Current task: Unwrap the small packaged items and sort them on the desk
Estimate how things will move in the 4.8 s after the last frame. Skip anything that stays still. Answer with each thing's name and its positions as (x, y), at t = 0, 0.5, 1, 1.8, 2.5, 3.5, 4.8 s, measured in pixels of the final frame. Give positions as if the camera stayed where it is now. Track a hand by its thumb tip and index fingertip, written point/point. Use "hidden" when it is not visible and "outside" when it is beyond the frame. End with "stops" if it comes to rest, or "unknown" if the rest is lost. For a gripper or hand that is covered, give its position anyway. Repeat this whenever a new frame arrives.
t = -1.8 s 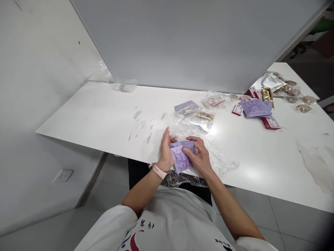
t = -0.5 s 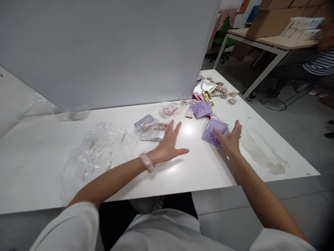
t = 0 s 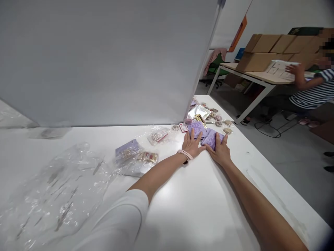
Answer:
purple sachet stack: (212, 139) (202, 116) (196, 114) (202, 123) (202, 123) (199, 112) (176, 134)
purple sachet stack: (197, 130) (195, 112) (192, 116) (193, 118) (193, 118) (192, 113) hidden
purple sachet stack: (128, 151) (128, 151) (128, 151) (128, 151) (128, 151) (128, 151) (124, 172)
clear plastic wrap: (55, 199) (55, 199) (55, 199) (55, 199) (55, 199) (55, 199) (15, 189)
clear plastic wrap: (126, 156) (126, 156) (126, 156) (126, 156) (126, 156) (126, 156) (127, 177)
small red and white packet: (183, 127) (182, 125) (182, 125) (182, 126) (199, 126) hidden hidden
small red and white packet: (199, 135) (192, 123) (191, 128) hidden hidden hidden hidden
silver and gold foil packets: (199, 114) (197, 102) stops
left hand: (207, 147)/(202, 132) (198, 125)/(199, 116) (200, 132)/(198, 122) (109, 217)/(116, 198) (206, 143)/(201, 127) (205, 123)/(207, 114) (51, 192)/(56, 178)
right hand: (205, 144)/(217, 133) (196, 124)/(205, 114) (205, 119)/(207, 112) (182, 133)/(182, 132) (207, 130)/(226, 120) (228, 120)/(228, 119) (132, 183)/(126, 173)

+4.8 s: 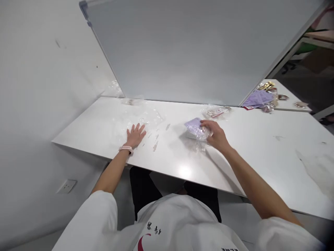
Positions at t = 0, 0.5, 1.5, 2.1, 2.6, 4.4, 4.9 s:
purple sachet stack: (195, 128) (183, 144) (188, 157) (195, 157) (188, 151) (194, 154) (255, 136)
clear plastic wrap: (198, 131) (194, 153) (184, 148) (176, 154) (172, 155) (172, 155) (176, 145)
left hand: (145, 132)/(143, 126) (182, 140)/(176, 148) (161, 131)/(156, 125) (179, 151)/(177, 146) (154, 139)/(146, 129) (197, 164)/(183, 136) (182, 157)/(193, 153)
right hand: (204, 134)/(200, 127) (190, 155)/(190, 144) (200, 150)/(200, 148) (176, 173)/(165, 171) (191, 161)/(193, 153) (189, 159)/(189, 154) (248, 141)/(248, 140)

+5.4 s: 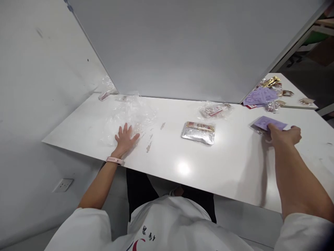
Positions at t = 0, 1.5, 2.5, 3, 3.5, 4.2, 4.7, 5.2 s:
silver and gold foil packets: (198, 132) (190, 132) (190, 137) (180, 143) (174, 150) (182, 144) (171, 145) (165, 138)
clear plastic wrap: (125, 132) (115, 128) stops
clear plastic wrap: (198, 134) (187, 144) (185, 140) (183, 149) (179, 153) (191, 152) stops
left hand: (137, 134)/(132, 126) (185, 131)/(179, 129) (152, 122)/(153, 123) (168, 138)/(173, 137) unknown
right hand: (265, 120)/(288, 121) (191, 146)/(191, 137) (214, 144)/(212, 143) (200, 149)/(195, 151) (189, 159)/(186, 153) (195, 151)/(196, 154) (197, 139)/(198, 143) (195, 145)/(192, 140)

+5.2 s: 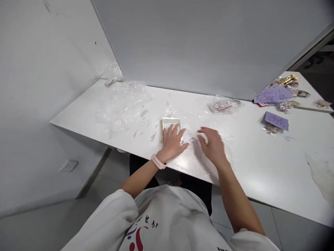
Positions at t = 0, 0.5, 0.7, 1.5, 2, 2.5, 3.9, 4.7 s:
purple sachet stack: (277, 94) (277, 94) (277, 94) (277, 94) (277, 94) (277, 94) (285, 84) hidden
purple sachet stack: (277, 121) (277, 121) (277, 121) (277, 121) (277, 121) (277, 121) (294, 96) (275, 82)
silver and gold foil packets: (171, 128) (171, 131) (171, 131) (199, 124) (267, 131) (271, 129) (278, 104) (273, 90)
clear plastic wrap: (193, 143) (194, 138) (191, 139) (191, 139) (190, 142) (156, 124) (150, 125) (150, 125)
left hand: (187, 141)/(183, 129) (158, 130)/(158, 124) (165, 126)/(158, 118) (191, 134)/(186, 118) (193, 153)/(194, 145) (162, 119)/(163, 120) (294, 113)/(304, 108) (286, 102)/(297, 99)
right hand: (201, 136)/(198, 132) (186, 138)/(184, 132) (175, 136)/(174, 127) (194, 129)/(191, 125) (263, 137)/(281, 129) (261, 135)/(296, 130) (324, 92)/(311, 96) (323, 80)/(318, 81)

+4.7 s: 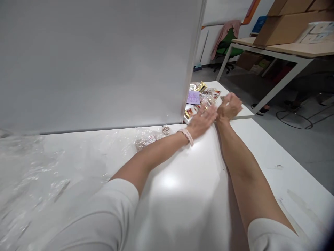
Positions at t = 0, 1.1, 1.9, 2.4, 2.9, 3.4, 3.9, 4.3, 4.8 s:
silver and gold foil packets: (192, 114) (173, 138) stops
small red and white packet: (147, 142) (131, 223) (88, 224) (87, 244) (111, 238) (110, 232) (111, 234) (119, 224) (121, 213)
round brown wrapped snack: hidden hidden hidden hidden hidden hidden (126, 203) (118, 207) hidden
clear plastic wrap: (142, 141) (122, 237) (68, 245) outside outside outside outside outside outside
left hand: (210, 123)/(219, 117) (119, 246)/(124, 212) (31, 227)/(46, 217) unknown
right hand: (230, 95)/(228, 94) (126, 249)/(130, 208) (93, 234)/(110, 204) outside/(114, 249) outside outside (161, 235)/(161, 213) (109, 237)/(122, 212) (138, 216)/(144, 215)

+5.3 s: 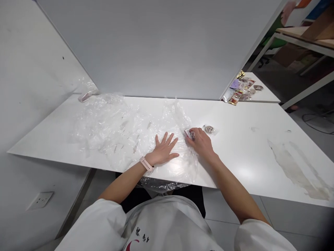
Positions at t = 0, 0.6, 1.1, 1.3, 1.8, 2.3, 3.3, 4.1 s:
small red and white packet: (190, 135) (204, 138) (204, 138) (204, 141) (204, 138) (206, 130) (220, 124) (255, 100)
round brown wrapped snack: hidden (193, 133) (193, 133) (193, 133) (193, 133) (193, 133) (208, 127) (255, 97)
round brown wrapped snack: (209, 130) (209, 130) (209, 130) (209, 130) (209, 130) (211, 128) (215, 126) (256, 97)
clear plastic wrap: (175, 143) (180, 142) (180, 145) (179, 145) (178, 145) (176, 147) (171, 151) (172, 151)
left hand: (180, 154)/(179, 138) (164, 151)/(167, 139) unknown
right hand: (187, 135)/(189, 132) (208, 130)/(207, 129) (209, 133)/(211, 136) (198, 144)/(201, 143) (234, 135)/(232, 132) (204, 133)/(207, 124) (215, 123)/(216, 115) (250, 96)/(253, 95)

